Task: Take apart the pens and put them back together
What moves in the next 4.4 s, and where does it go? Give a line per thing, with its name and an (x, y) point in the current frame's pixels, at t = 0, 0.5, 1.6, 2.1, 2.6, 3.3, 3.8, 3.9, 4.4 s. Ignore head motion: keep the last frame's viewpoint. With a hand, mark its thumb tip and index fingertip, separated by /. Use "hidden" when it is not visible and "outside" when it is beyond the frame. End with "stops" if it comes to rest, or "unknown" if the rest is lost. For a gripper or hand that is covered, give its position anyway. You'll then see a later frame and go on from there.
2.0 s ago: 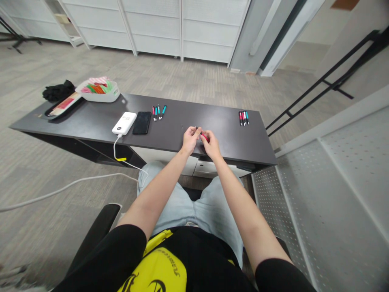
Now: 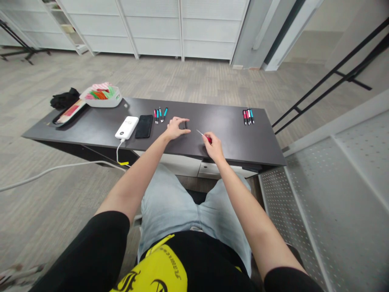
white pen refill: (200, 133) (200, 134) (200, 134) (199, 134) (199, 134) (197, 138) (190, 135) (194, 137) (194, 129)
left hand: (189, 132)/(188, 122) (190, 135)/(190, 124) (185, 118)/(185, 118) (191, 130)/(193, 125) (193, 135)/(194, 125) (195, 139)/(192, 140) (183, 138)/(181, 140) (188, 141)/(187, 144) (197, 135)/(197, 139)
right hand: (202, 136)/(203, 140) (201, 137)/(202, 141) (201, 136)/(202, 140) (201, 136)/(201, 140) (201, 137)/(201, 140) (198, 139)/(198, 142) (203, 137)/(206, 131) stops

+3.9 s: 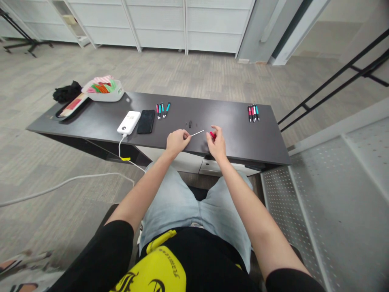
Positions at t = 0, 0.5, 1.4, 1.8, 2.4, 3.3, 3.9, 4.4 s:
red pen barrel: (213, 135) (212, 136) (211, 133) (209, 130) (212, 130) (209, 131) (204, 122) (203, 118)
white pen refill: (196, 133) (197, 125) (197, 125) (194, 124) stops
left hand: (191, 137)/(189, 140) (200, 131)/(199, 135) (197, 130)/(196, 134) (196, 129)/(197, 133) (195, 129)/(196, 131) (176, 128)/(178, 131) (180, 129)/(180, 132) (180, 130)/(180, 133)
right hand: (206, 133)/(209, 127) (206, 134)/(208, 129) (208, 133)/(202, 131) (207, 132)/(201, 128) (210, 132)/(206, 129) (209, 132)/(203, 131) (203, 125)/(201, 126) (202, 121)/(200, 121)

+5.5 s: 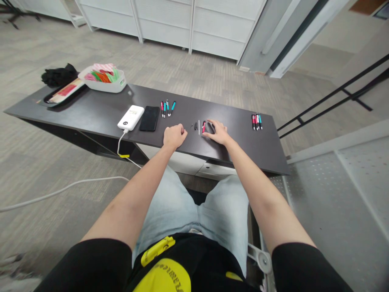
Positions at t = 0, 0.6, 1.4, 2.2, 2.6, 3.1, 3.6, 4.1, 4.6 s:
red pen barrel: (204, 127) (205, 127) (209, 132) (222, 127) (220, 126) (215, 127) (214, 128) (205, 133) (205, 132)
left hand: (184, 130)/(184, 135) (183, 131)/(182, 135) (183, 131)/(182, 135) (181, 129)/(181, 126) (194, 130)/(194, 124) (201, 126)/(203, 128) (191, 126)/(195, 126) (199, 131)/(197, 132) (198, 131)/(197, 131)
right hand: (202, 134)/(204, 121) (204, 134)/(206, 121) (205, 136)/(206, 129) (220, 126)/(215, 125) (217, 129)/(214, 125) (215, 130)/(211, 126) (216, 131)/(210, 127) (204, 134)/(200, 133) (205, 135)/(200, 133)

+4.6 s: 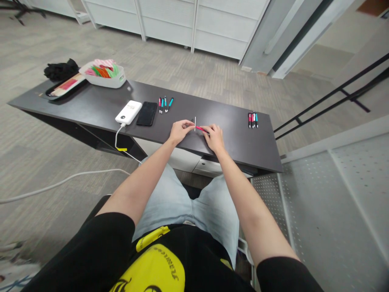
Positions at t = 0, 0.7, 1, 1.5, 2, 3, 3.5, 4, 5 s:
red pen barrel: (201, 129) (217, 123) (215, 123) (215, 124) (215, 124) (212, 127) (202, 130) (202, 129) (209, 124)
white pen refill: (195, 123) (195, 123) (196, 122) (202, 132) (198, 122) (199, 125) (194, 127) (197, 125) (210, 116)
left hand: (195, 127)/(194, 127) (195, 129)/(192, 128) (195, 131)/(193, 132) (195, 132)/(194, 133) (190, 122)/(188, 123) (194, 122)/(188, 124) (195, 128)/(192, 127) (205, 125)/(198, 127) (196, 128)/(192, 121)
right hand: (201, 131)/(197, 129) (212, 122)/(212, 123) (210, 121)/(212, 125) (211, 123)/(213, 127) (211, 124)/(213, 126) (210, 129)/(208, 129) (202, 132)/(199, 130) (201, 130)/(198, 130) (207, 127)/(204, 126)

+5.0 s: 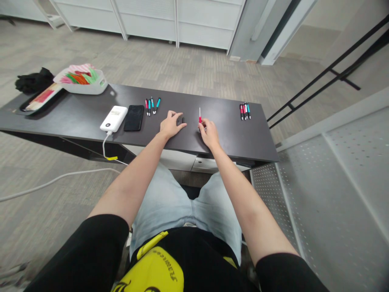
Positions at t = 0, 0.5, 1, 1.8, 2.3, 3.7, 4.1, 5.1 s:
red pen barrel: (201, 121) (201, 121) (200, 122) (195, 126) (194, 127) (197, 123) (197, 124) (194, 127)
black pen grip and tip: (183, 121) (183, 121) (183, 121) (183, 121) hidden (179, 121) (173, 117) (175, 120)
white pen refill: (200, 113) (200, 112) (198, 113) (185, 122) (186, 123) (190, 117) (190, 116) (185, 123)
left hand: (188, 126)/(183, 120) (187, 127)/(184, 124) (186, 128)/(185, 126) (180, 116)/(175, 118) (183, 119)/(178, 119) (183, 127)/(182, 118) (179, 117)/(171, 113) (180, 115)/(169, 118)
right hand: (199, 124)/(196, 124) (198, 125)/(196, 123) (197, 124)/(196, 123) (192, 127)/(191, 128) (193, 129)/(190, 128) (196, 126)/(192, 125) (196, 126)/(191, 126) (192, 129)/(189, 129)

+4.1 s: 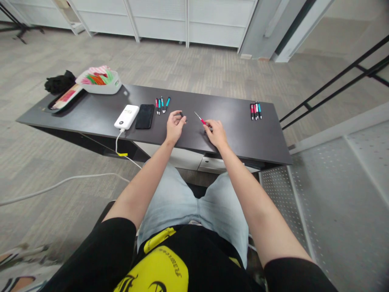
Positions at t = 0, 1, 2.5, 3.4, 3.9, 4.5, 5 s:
black pen grip and tip: (182, 116) (185, 119) (194, 126) stops
white pen refill: (198, 116) (193, 122) hidden hidden hidden hidden hidden
left hand: (188, 116)/(180, 113) (189, 115)/(178, 117) (195, 127)/(190, 126) (197, 126)/(190, 126) (196, 126)/(190, 126) (196, 128)/(192, 126) (197, 125)/(193, 129)

